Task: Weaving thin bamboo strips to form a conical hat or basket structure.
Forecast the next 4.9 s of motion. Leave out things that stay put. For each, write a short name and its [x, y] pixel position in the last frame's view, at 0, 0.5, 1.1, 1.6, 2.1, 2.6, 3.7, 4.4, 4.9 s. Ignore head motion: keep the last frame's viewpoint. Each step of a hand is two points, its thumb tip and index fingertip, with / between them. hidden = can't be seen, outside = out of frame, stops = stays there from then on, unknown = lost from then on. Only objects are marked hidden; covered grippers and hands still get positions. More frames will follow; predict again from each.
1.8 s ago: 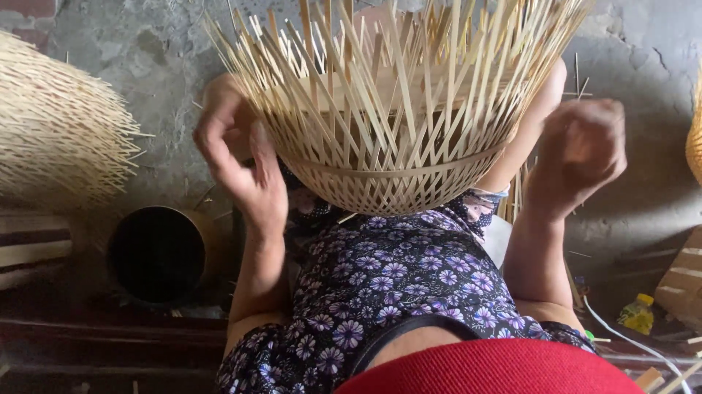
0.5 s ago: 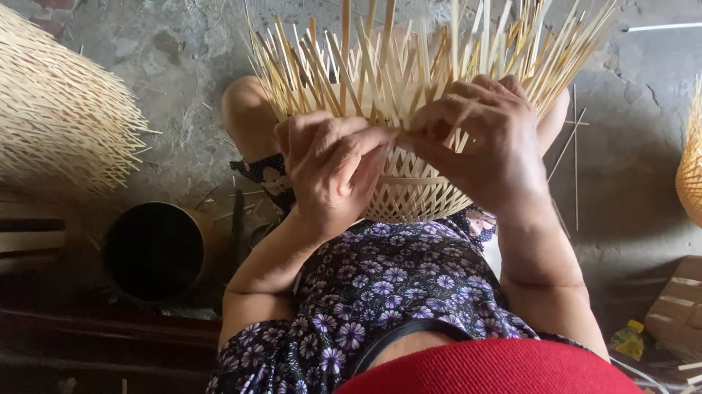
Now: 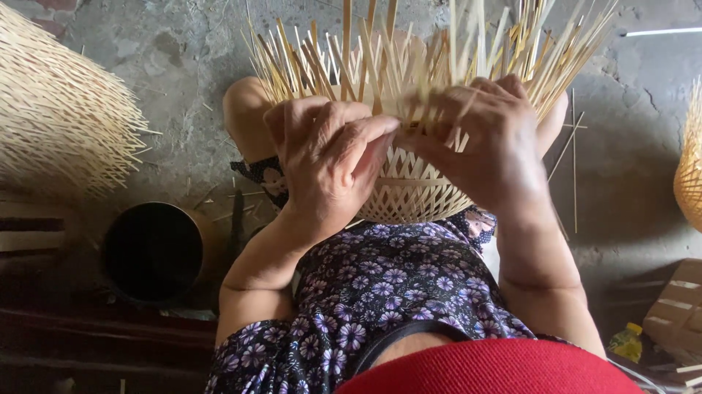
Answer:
partly woven bamboo basket: [406, 129] [408, 132] [411, 132] [418, 126] [419, 119] [423, 118] [412, 119] [422, 116] [425, 119]
left hand: [394, 131]/[387, 124] [402, 127]/[400, 116] [436, 151]/[432, 138] [435, 143]/[428, 142] [434, 123]/[441, 105] [428, 134]/[445, 64] [434, 116]/[441, 82] [456, 110]/[460, 100] [463, 121]/[470, 106]
right hand: [404, 141]/[426, 121] [417, 146]/[432, 133] [464, 132]/[476, 109] [472, 134]/[476, 110] [467, 117]/[496, 86] [489, 141]/[494, 129] [476, 141]/[495, 140] [502, 142]/[531, 111] [481, 127]/[494, 113]

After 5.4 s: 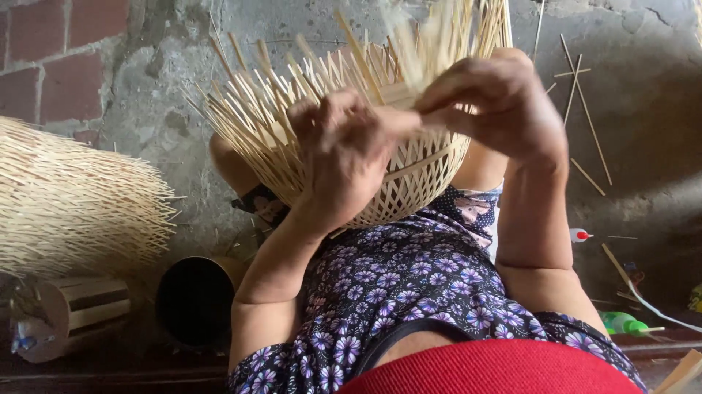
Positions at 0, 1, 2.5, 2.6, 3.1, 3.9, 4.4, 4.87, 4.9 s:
partly woven bamboo basket: [356, 134] [360, 132] [356, 131] [357, 131] [365, 131] [349, 138] [352, 147] stops
left hand: [406, 119]/[402, 106] [400, 126]/[401, 106] [419, 110]/[427, 94] [415, 121]/[423, 86] [383, 130]/[341, 134] [252, 164]/[209, 154] [338, 147]/[313, 122] [368, 138]/[348, 105] [370, 138]/[348, 104]
right hand: [435, 118]/[433, 85] [414, 133]/[424, 108] [455, 123]/[462, 116] [452, 122]/[461, 115] [506, 65]/[507, 53] [480, 104]/[504, 61] [377, 144]/[386, 112] [381, 154]/[393, 140] [382, 153]/[394, 140]

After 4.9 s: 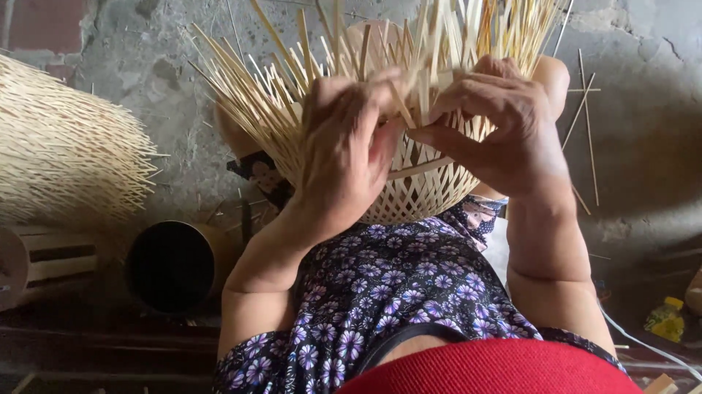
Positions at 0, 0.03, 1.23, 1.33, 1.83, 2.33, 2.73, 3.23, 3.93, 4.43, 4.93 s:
partly woven bamboo basket: [382, 125] [381, 125] [403, 123] [400, 120] [411, 121] [406, 123] [406, 123] [403, 122] stops
left hand: [402, 117]/[397, 76] [405, 117]/[398, 74] [420, 121]/[417, 75] [419, 119]/[416, 70] [422, 123]/[417, 70] [418, 120]/[414, 72] [417, 120]/[412, 71] [416, 121]/[412, 71] [421, 121]/[418, 73] [423, 117]/[408, 61] [445, 109]/[455, 85]
right hand: [417, 137]/[435, 124] [417, 137]/[436, 124] [495, 91]/[499, 75] [482, 92]/[494, 67] [470, 102]/[491, 77] [469, 116]/[482, 91] [462, 120]/[478, 89] [455, 129]/[471, 102] [447, 125]/[464, 106] [454, 137]/[491, 104] [463, 122]/[470, 106]

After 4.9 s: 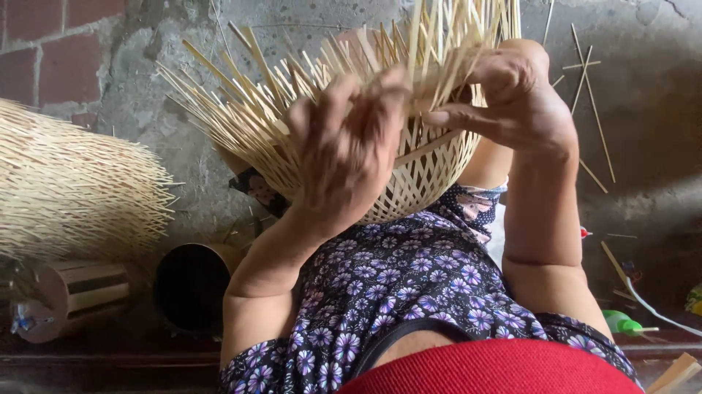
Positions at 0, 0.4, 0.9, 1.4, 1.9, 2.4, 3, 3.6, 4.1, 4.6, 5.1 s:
partly woven bamboo basket: [364, 127] [367, 125] [370, 122] [369, 124] [369, 127] [379, 118] [351, 145] [352, 136] [344, 141] [343, 140] [335, 145]
left hand: [407, 111]/[407, 87] [415, 106]/[412, 104] [419, 105]/[413, 95] [415, 98]/[410, 77] [431, 107]/[433, 77] [372, 109]/[281, 73] [243, 150]/[216, 137] [300, 146]/[282, 131] [350, 146]/[330, 134] [349, 148]/[331, 140] [361, 142]/[303, 106]
right hand: [429, 120]/[432, 103] [418, 109]/[430, 96] [429, 110]/[439, 96] [451, 115]/[458, 100] [464, 105]/[477, 98] [536, 48]/[537, 28] [507, 92]/[513, 45] [395, 107]/[408, 65] [378, 141]/[385, 110] [373, 152]/[386, 106] [375, 154]/[389, 141]

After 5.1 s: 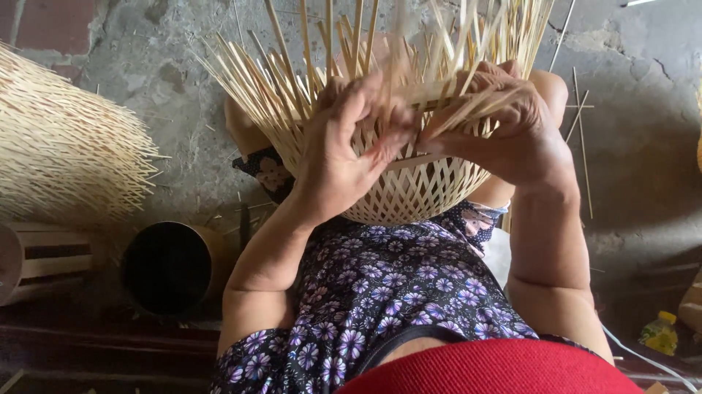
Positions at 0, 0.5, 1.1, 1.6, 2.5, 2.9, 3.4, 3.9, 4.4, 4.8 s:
partly woven bamboo basket: [388, 127] [392, 124] [396, 121] [401, 120] [409, 116] [410, 120] [416, 119] [417, 117] [404, 117] [385, 118]
left hand: [410, 129]/[375, 77] [421, 129]/[413, 126] [441, 108]/[439, 106] [434, 121]/[435, 112] [454, 106]/[460, 100] [463, 114]/[473, 94] [465, 118]/[491, 103] [477, 110]/[491, 101] [464, 99]/[506, 73] [245, 123]/[172, 91]
right hand: [426, 144]/[445, 133] [444, 120]/[456, 117] [460, 126]/[468, 104] [452, 125]/[458, 120] [482, 103]/[490, 90] [487, 103]/[498, 80] [476, 111]/[485, 88] [496, 101]/[506, 91] [525, 90]/[537, 59] [534, 73]/[527, 68]

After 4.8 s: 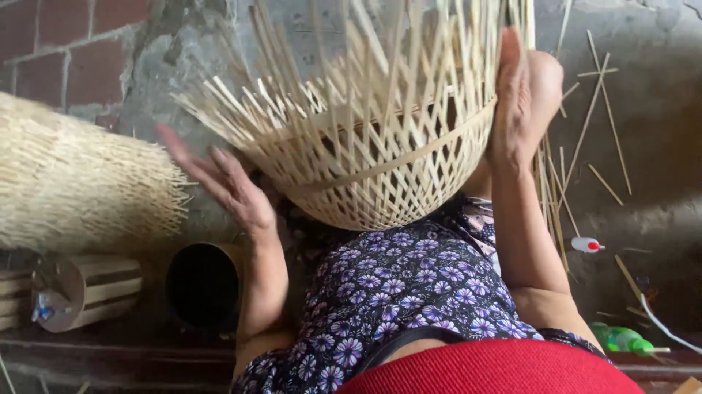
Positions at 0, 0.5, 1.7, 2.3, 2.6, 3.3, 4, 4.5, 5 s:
left hand: [231, 158]/[166, 141] [249, 157]/[236, 158] [380, 145]/[361, 124] [408, 131]/[387, 108] [406, 137]/[371, 85] [409, 128]/[393, 104] [418, 135]/[408, 107] [412, 119]/[387, 69] [404, 121]/[384, 75]
right hand: [515, 56]/[512, 50] [498, 93]/[502, 53] [397, 138]/[403, 119] [433, 132]/[437, 119] [430, 134]/[431, 122] [443, 132]/[446, 127] [434, 111]/[450, 91] [447, 247]/[418, 184] [466, 221]/[450, 180]

